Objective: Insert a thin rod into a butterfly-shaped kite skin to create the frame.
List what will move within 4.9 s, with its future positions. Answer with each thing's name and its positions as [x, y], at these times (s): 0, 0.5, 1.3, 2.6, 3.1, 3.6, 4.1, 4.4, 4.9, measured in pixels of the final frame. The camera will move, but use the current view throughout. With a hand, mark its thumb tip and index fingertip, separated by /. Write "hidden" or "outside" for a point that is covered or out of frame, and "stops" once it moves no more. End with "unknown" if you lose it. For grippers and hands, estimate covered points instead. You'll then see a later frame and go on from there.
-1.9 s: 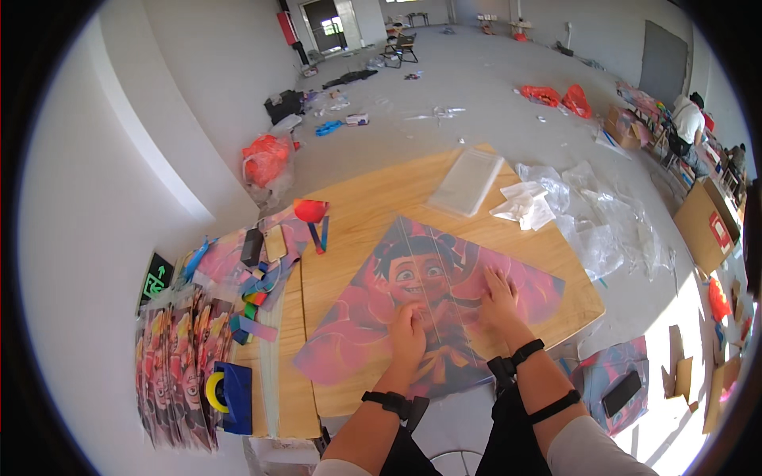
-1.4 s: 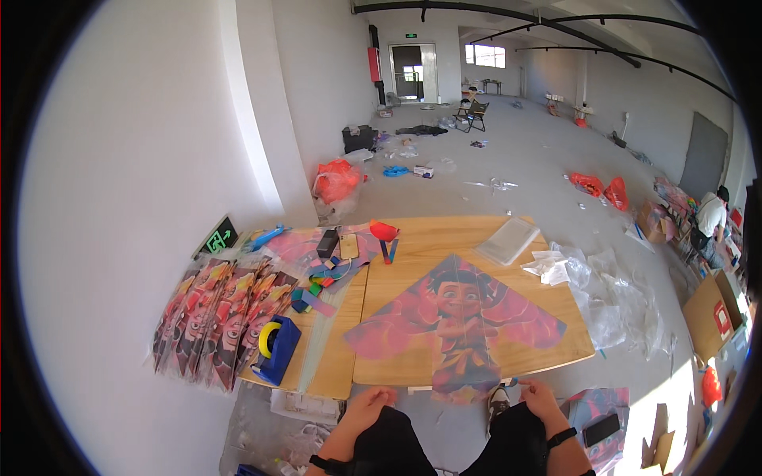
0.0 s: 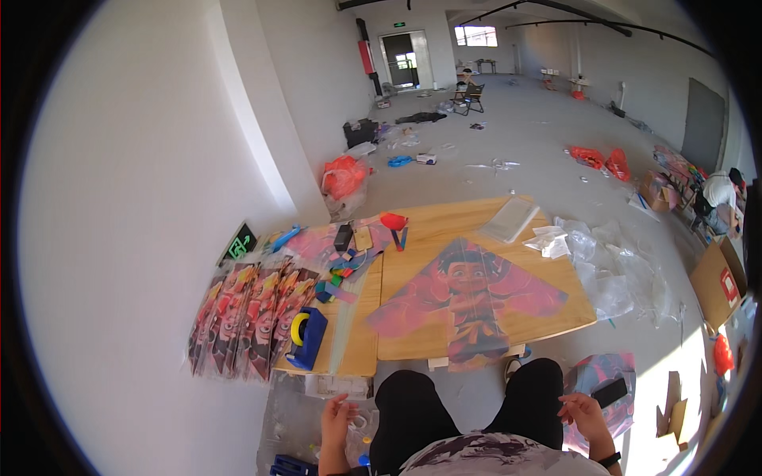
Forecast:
thin white rod: hidden hidden hidden [292, 408] [482, 390] [551, 396] [553, 395] [551, 395] [545, 370]
left hand: [346, 403]/[347, 396] [302, 375]/[301, 375] [300, 355]/[293, 355] [286, 424]/[286, 422] [398, 421]/[400, 416] [335, 397]/[338, 395] [336, 399]/[334, 397] [336, 394]/[334, 392] [338, 388]/[337, 384]
right hand: [569, 404]/[562, 401] [552, 391]/[543, 395] [557, 394]/[549, 397] [522, 401]/[518, 399] [496, 381]/[486, 390] [561, 391]/[551, 395] [555, 392]/[545, 397] [554, 392]/[543, 396] [556, 372]/[546, 371]

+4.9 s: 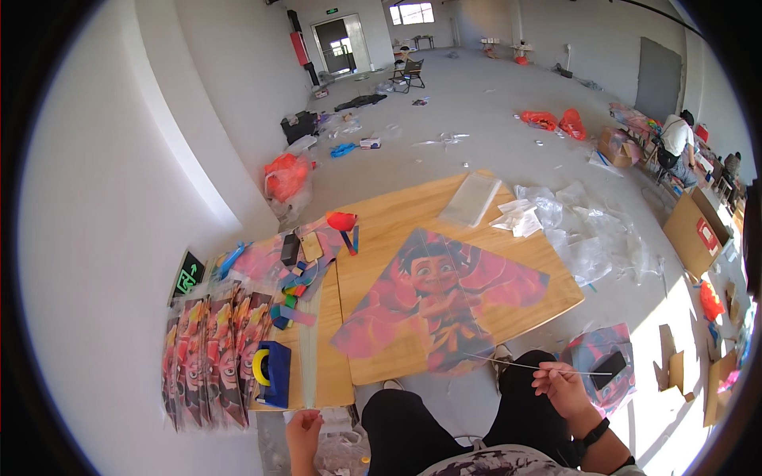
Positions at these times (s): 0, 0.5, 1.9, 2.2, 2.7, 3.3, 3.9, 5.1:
thin white rod: [542, 368] [538, 392] [552, 384] [554, 384] [559, 373] [504, 333] [424, 309] [403, 300]
small white rod connector: hidden [412, 415] [430, 412] [433, 416] hidden hidden hidden hidden
left hand: [321, 420]/[319, 416] [410, 423]/[405, 410] [433, 422]/[425, 407] [435, 425]/[427, 410] [441, 423]/[437, 411] [460, 371]/[455, 361] [403, 322]/[397, 319] [407, 317]/[387, 304]
right hand: [554, 369]/[542, 368] [592, 367]/[568, 381] [590, 368]/[567, 380] [592, 368]/[569, 378] [576, 361]/[558, 373] [472, 367]/[460, 357] [473, 323]/[469, 298] [474, 301]/[469, 291]

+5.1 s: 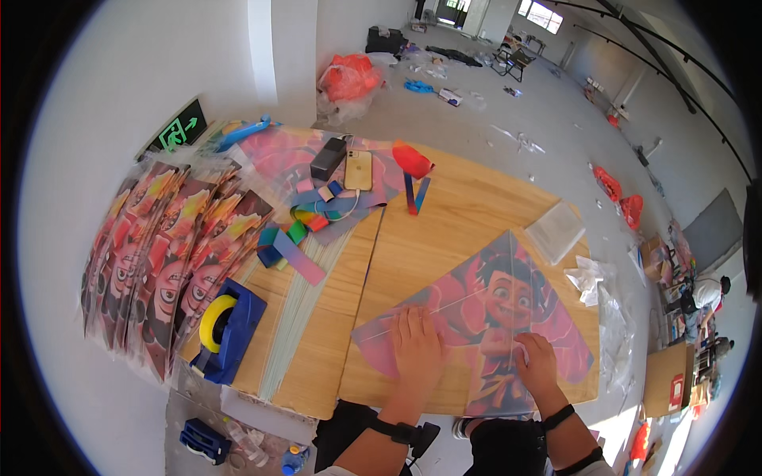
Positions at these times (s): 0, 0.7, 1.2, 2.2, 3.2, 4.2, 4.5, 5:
thin white rod: [442, 308] [429, 310] [429, 307] [441, 294] stops
left hand: [438, 334]/[425, 307] [437, 341]/[419, 312] [434, 335]/[416, 309] [434, 340]/[413, 309] [440, 343]/[424, 309] [445, 344]/[427, 311] [447, 345]/[429, 311] [457, 342]/[451, 336]
right hand: [517, 352]/[518, 338] [438, 311]/[444, 310] [435, 309]/[439, 307] [458, 286]/[462, 289] [460, 285]/[464, 287] [460, 286]/[464, 288] [458, 286]/[463, 289] [469, 278]/[471, 280]

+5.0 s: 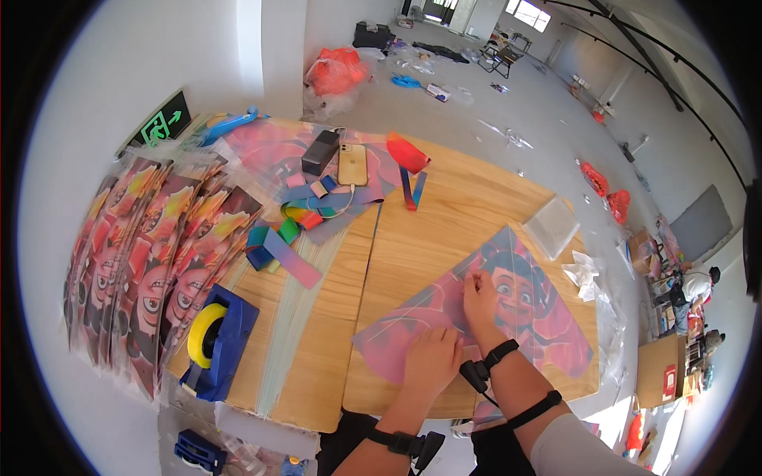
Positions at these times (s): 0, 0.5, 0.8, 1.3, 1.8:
left hand: [460, 343]/[453, 336] [447, 348]/[442, 339] [432, 373]/[431, 353] [196, 367]/[187, 357] [190, 308]/[196, 316]
right hand: [467, 275]/[469, 277] [512, 425]/[502, 423] [517, 459]/[509, 456] [525, 451]/[517, 454] [522, 455]/[516, 458]

